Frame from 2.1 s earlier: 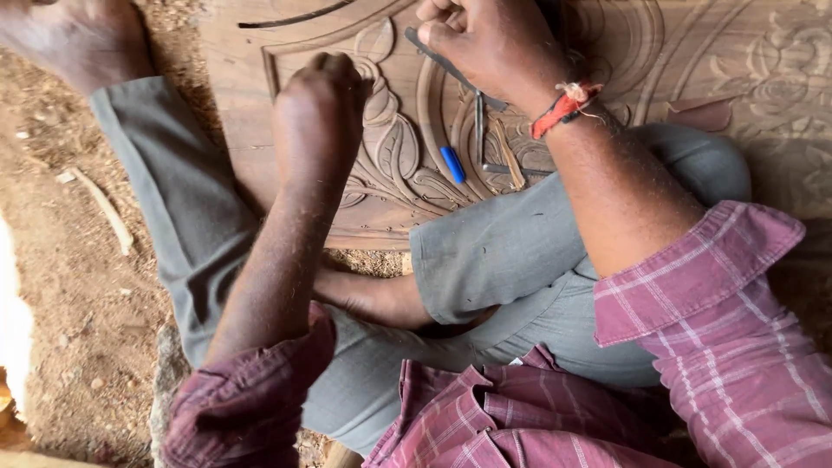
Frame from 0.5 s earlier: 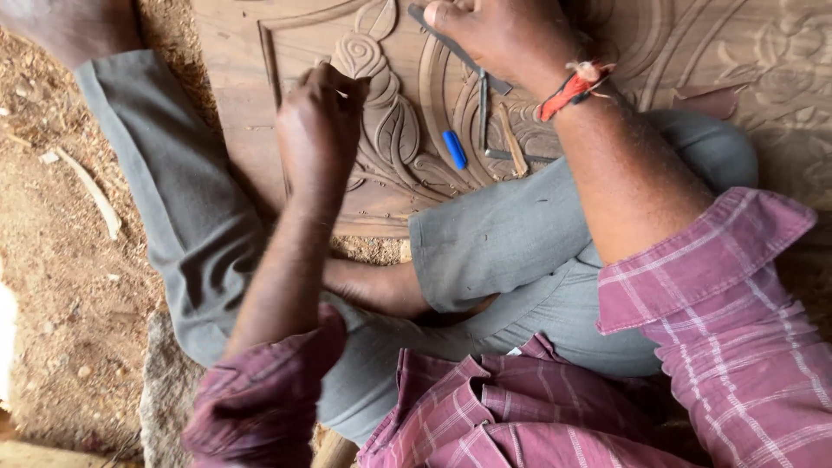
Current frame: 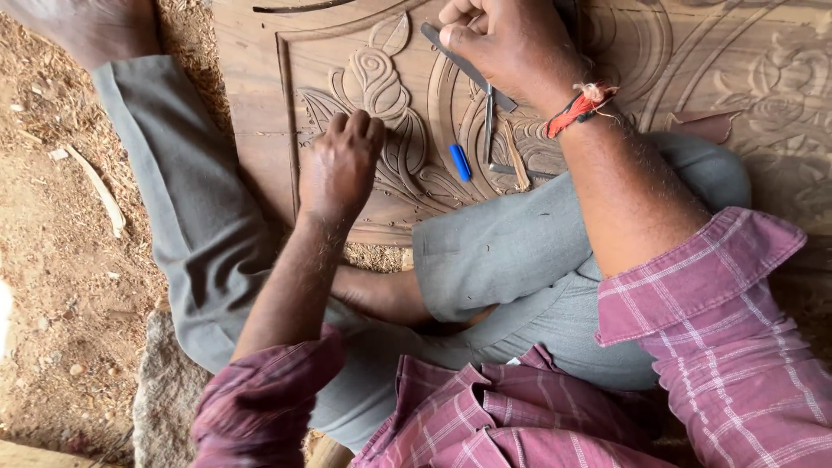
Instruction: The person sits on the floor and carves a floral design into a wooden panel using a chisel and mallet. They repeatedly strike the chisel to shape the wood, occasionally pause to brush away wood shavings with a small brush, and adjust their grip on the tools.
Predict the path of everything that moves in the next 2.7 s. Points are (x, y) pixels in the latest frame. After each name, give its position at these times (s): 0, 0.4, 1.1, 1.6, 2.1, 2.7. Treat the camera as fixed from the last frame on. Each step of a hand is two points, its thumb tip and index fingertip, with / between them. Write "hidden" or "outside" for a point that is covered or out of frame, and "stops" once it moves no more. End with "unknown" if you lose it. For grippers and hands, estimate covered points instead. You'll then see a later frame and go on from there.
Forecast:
thin metal chisel: (489, 125) (489, 125) (417, 201) (282, 151) outside outside
yellow-green abrasive disc fragment: hidden (371, 192) (391, 215) (366, 190) stops
left hand: (364, 141)/(364, 133) (359, 198)/(356, 206) (369, 227)/(365, 216) (311, 142)/(309, 128) outside outside
right hand: (445, 30)/(450, 16) (457, 54)/(477, 57) (425, 204)/(435, 199) (465, 12)/outside outside outside

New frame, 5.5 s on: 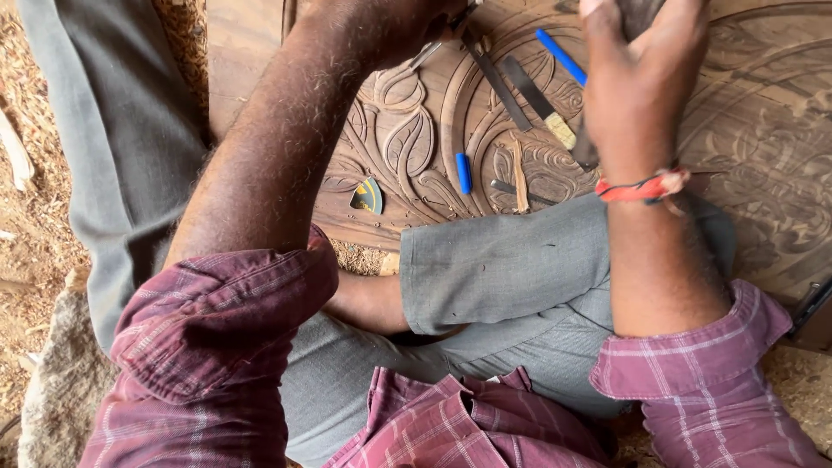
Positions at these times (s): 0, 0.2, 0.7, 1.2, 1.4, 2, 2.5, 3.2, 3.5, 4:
dark wooden mallet stick: (630, 26) (563, 51) (611, 61) (598, 64) (559, 68) (597, 64) (540, 67) (603, 53) (604, 57) (582, 67)
thin metal chisel: (449, 31) (457, 35) (461, 35) (469, 32) (463, 32) (468, 37) (458, 37) (457, 38) (451, 39) (448, 46)
left hand: (448, 26)/(450, 12) (456, 32)/(455, 22) (457, 32)/(455, 23) (453, 36)/(457, 23) (452, 34)/(454, 22) (450, 44)/(456, 30) (446, 45)/(450, 34) (445, 47)/(449, 39) (446, 43)/(444, 37) (444, 46)/(439, 39)
right hand: (580, 24)/(605, 10) (548, 66)/(582, 13) (569, 36)/outside (557, 45)/outside (534, 69)/outside (567, 37)/outside (528, 64)/outside (564, 36)/outside (562, 37)/outside (555, 61)/(594, 6)

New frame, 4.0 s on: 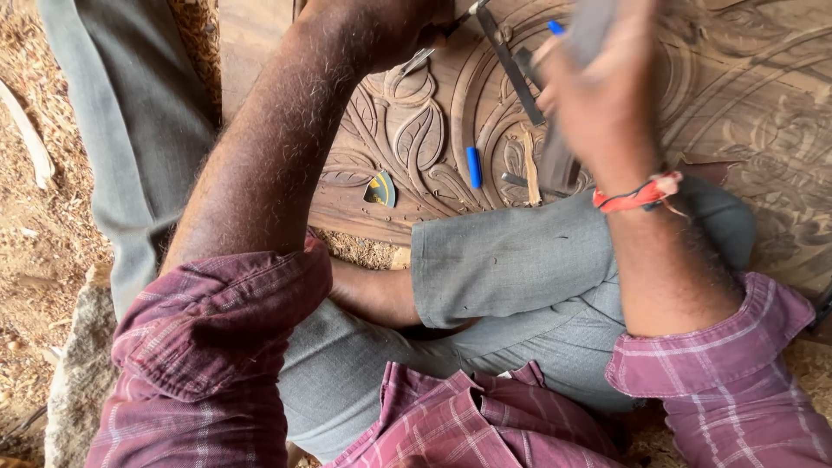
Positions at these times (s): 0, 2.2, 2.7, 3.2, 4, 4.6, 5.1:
dark wooden mallet stick: (581, 52) (581, 40) (617, 29) (580, 38) (546, 43) (563, 44) (544, 39)
thin metal chisel: (446, 32) hidden hidden hidden (406, 41) (399, 42) (393, 41)
right hand: (552, 46)/outside (559, 51)/(572, 26) (578, 39)/(592, 25) (553, 62)/(571, 46) (554, 53)/(583, 44) (551, 61)/(578, 56) (558, 57)/(552, 16)

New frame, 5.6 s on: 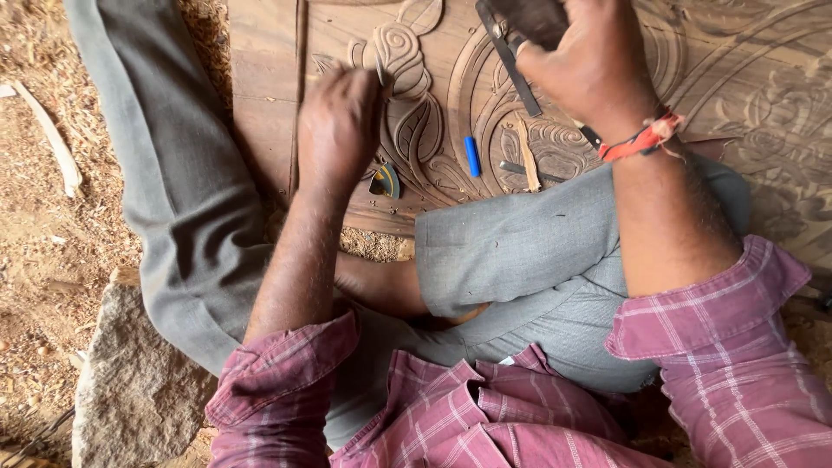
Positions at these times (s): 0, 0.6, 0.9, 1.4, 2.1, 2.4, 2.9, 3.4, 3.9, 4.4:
dark wooden mallet stick: (533, 21) outside outside outside (632, 19) (638, 7) outside outside outside outside
thin metal chisel: (381, 72) (354, 209) (349, 227) (292, 249) (335, 245) (342, 168) (344, 196) (345, 170) (312, 137) (312, 137)
yellow-green abrasive disc fragment: (385, 181) (385, 181) (385, 181) (385, 181) (385, 181) (385, 181) (385, 181) (385, 181) (427, 165) (417, 40)
left hand: (384, 86)/(377, 87) (374, 208)/(386, 212) (357, 229)/(369, 227) (306, 271)/(316, 247) (359, 256)/(358, 244) (374, 195)/(367, 177) (367, 208)/(359, 197) (351, 205)/(339, 195) (317, 162)/(268, 162) (343, 129)/(268, 123)
right hand: (537, 43)/(544, 8) (557, 15)/outside (546, 32)/outside (512, 83)/(562, 54) (597, 43)/(595, 47) (597, 42)/(589, 34) outside outside (405, 169)/(397, 160) (400, 51)/(377, 51)

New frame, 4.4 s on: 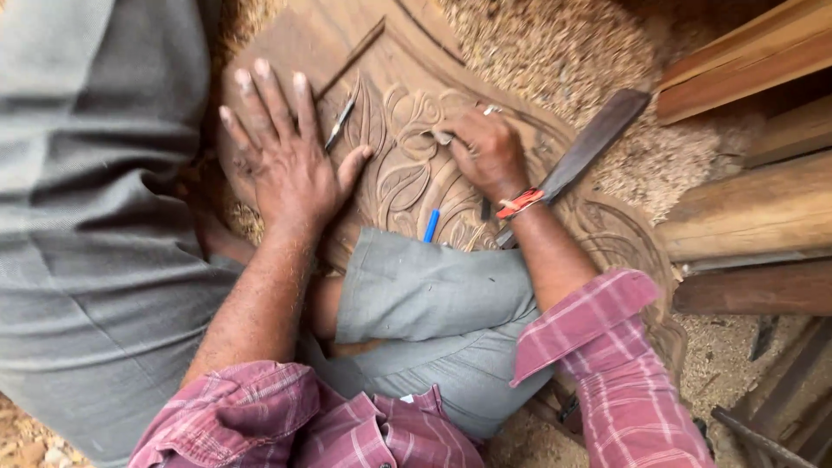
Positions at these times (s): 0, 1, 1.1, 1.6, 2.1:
yellow-green abrasive disc fragment: (442, 135) (426, 145) (440, 148) (429, 149) (445, 143)

